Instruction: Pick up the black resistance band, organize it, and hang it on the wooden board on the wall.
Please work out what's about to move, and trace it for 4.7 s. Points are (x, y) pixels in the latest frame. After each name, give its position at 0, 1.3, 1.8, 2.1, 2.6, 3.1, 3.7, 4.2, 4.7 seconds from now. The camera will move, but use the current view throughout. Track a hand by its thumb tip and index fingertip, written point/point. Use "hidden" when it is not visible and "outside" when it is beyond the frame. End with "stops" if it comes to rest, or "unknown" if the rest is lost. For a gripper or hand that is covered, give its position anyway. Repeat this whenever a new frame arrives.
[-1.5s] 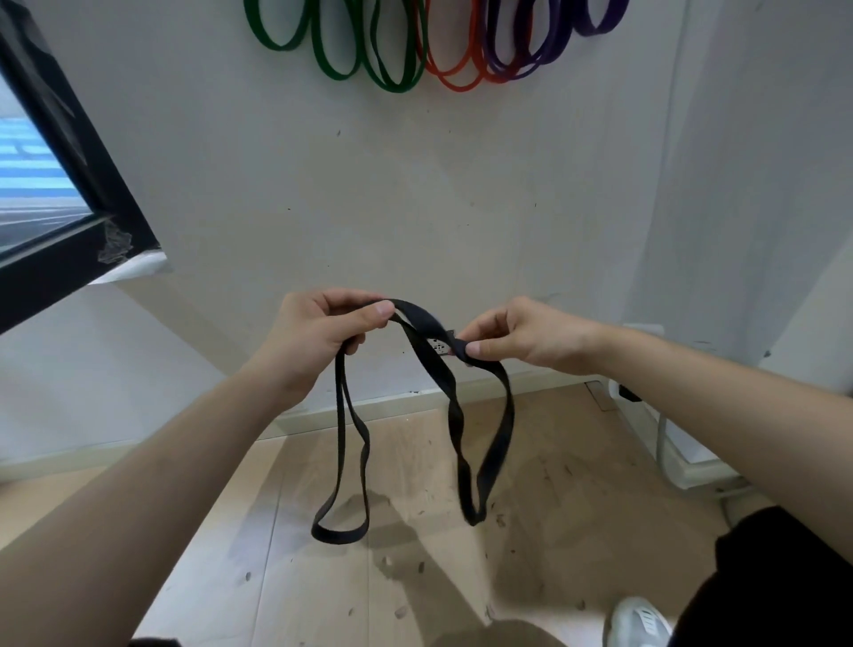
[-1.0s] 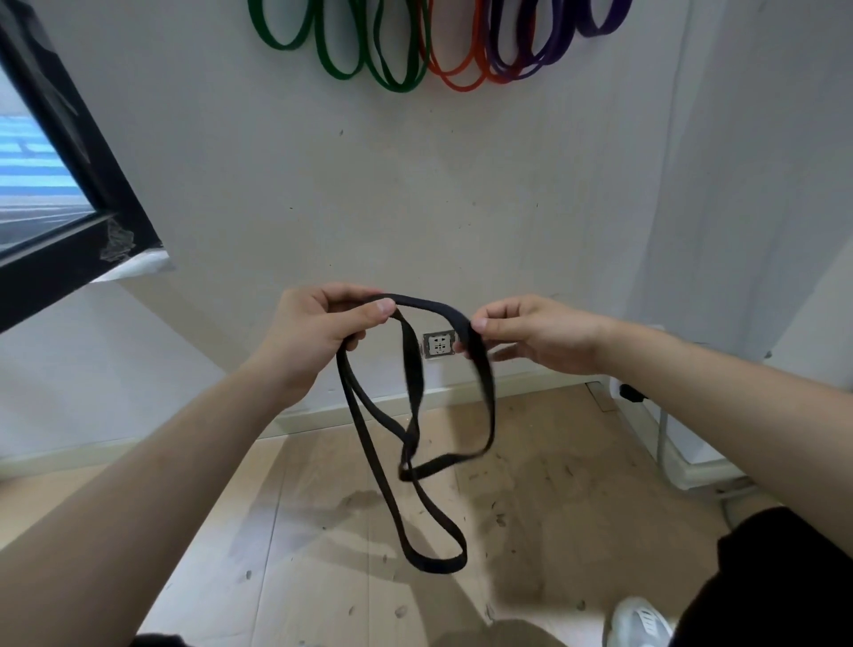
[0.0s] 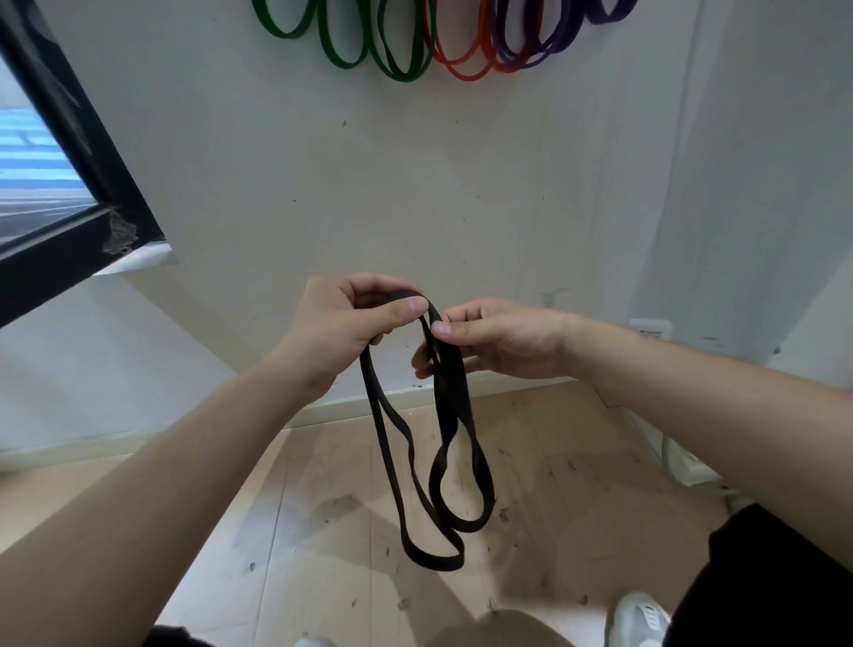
black resistance band: (404, 296) (420, 319) (378, 295) (365, 300) (399, 365) (352, 356) (344, 360) (388, 368) (343, 371)
left hand: (420, 305)/(419, 295) (447, 333)/(456, 317) (403, 306)/(410, 287) (391, 309)/(397, 293) (449, 330)/(457, 309) (394, 296)/(400, 283) (379, 282)/(383, 274) (424, 311)/(425, 299) (372, 275)/(376, 263)
right hand: (433, 332)/(429, 351) (467, 310)/(467, 347) (469, 312)/(471, 356) (476, 312)/(471, 357) (465, 308)/(460, 357) (487, 343)/(475, 340) (498, 334)/(492, 332) (446, 330)/(444, 328) (482, 365)/(475, 357)

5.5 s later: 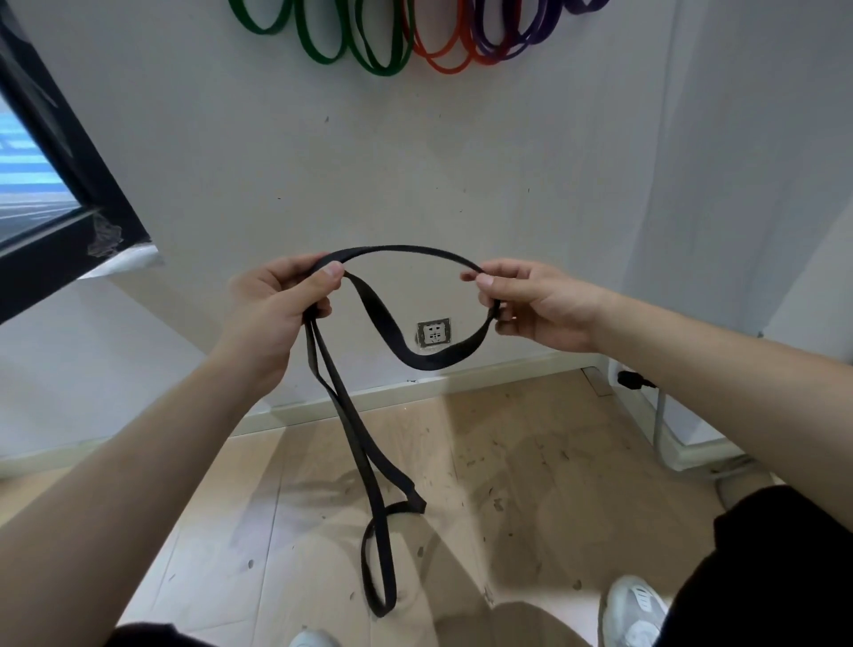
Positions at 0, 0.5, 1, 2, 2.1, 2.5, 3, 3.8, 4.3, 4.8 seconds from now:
black resistance band: (325, 360) (327, 366) (365, 376) (388, 344) (392, 332) (425, 285) (453, 233) (427, 285) (421, 283) (437, 273)
left hand: (337, 270)/(340, 260) (339, 266)/(342, 257) (395, 308)/(400, 290) (403, 320)/(399, 313) (411, 299)/(407, 297) (443, 294)/(449, 285) (447, 331)/(444, 318) (433, 302)/(434, 274) (427, 307)/(423, 287) (447, 334)/(439, 303)
right hand: (477, 284)/(463, 283) (485, 332)/(474, 317) (414, 336)/(407, 292) (521, 295)/(515, 286) (522, 330)/(518, 321) (453, 308)/(447, 291) (479, 207)/(473, 191) (443, 304)/(436, 287) (430, 297)/(424, 275) (450, 287)/(440, 272)

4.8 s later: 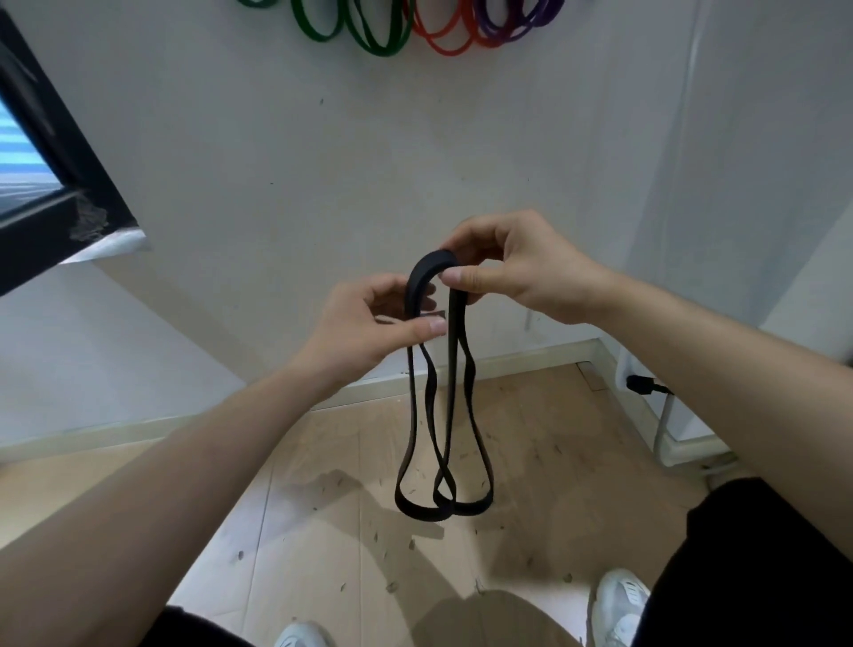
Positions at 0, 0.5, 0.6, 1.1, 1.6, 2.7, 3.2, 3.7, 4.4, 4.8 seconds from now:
black resistance band: (435, 263) (451, 319) (451, 319) (452, 309) (471, 314) (434, 301) (453, 299) (447, 258) (442, 286) (415, 294)
left hand: (444, 326)/(435, 293) (474, 350)/(472, 336) (468, 351)/(467, 340) (456, 322)/(469, 311) (469, 327)/(488, 320) (446, 320)/(457, 296) (438, 345)/(442, 319) (472, 340)/(463, 320) (431, 308)/(432, 299) (417, 313)/(415, 307)
right hand: (448, 277)/(438, 262) (497, 215)/(491, 197) (515, 199)/(511, 185) (539, 174)/(537, 165) (557, 155)/(553, 150) (451, 338)/(441, 313) (460, 318)/(464, 318) (468, 271)/(472, 276) (485, 353)/(480, 345) (434, 310)/(428, 308)

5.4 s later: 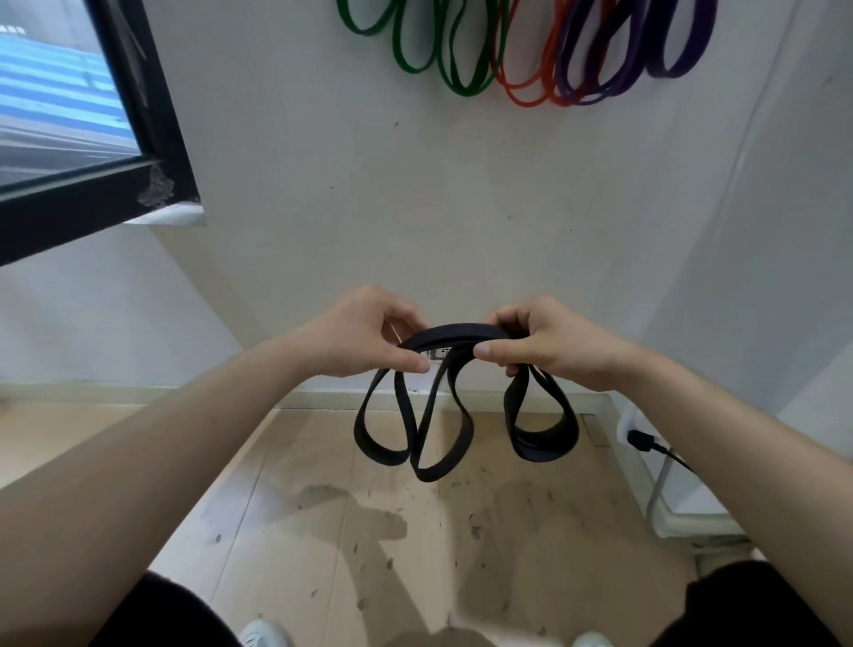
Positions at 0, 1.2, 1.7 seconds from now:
black resistance band: (460, 334) (397, 99) outside
left hand: (428, 365)/(434, 343) (365, 99)/(354, 91) outside
right hand: (476, 348)/(481, 355) (433, 148)/(430, 108) outside

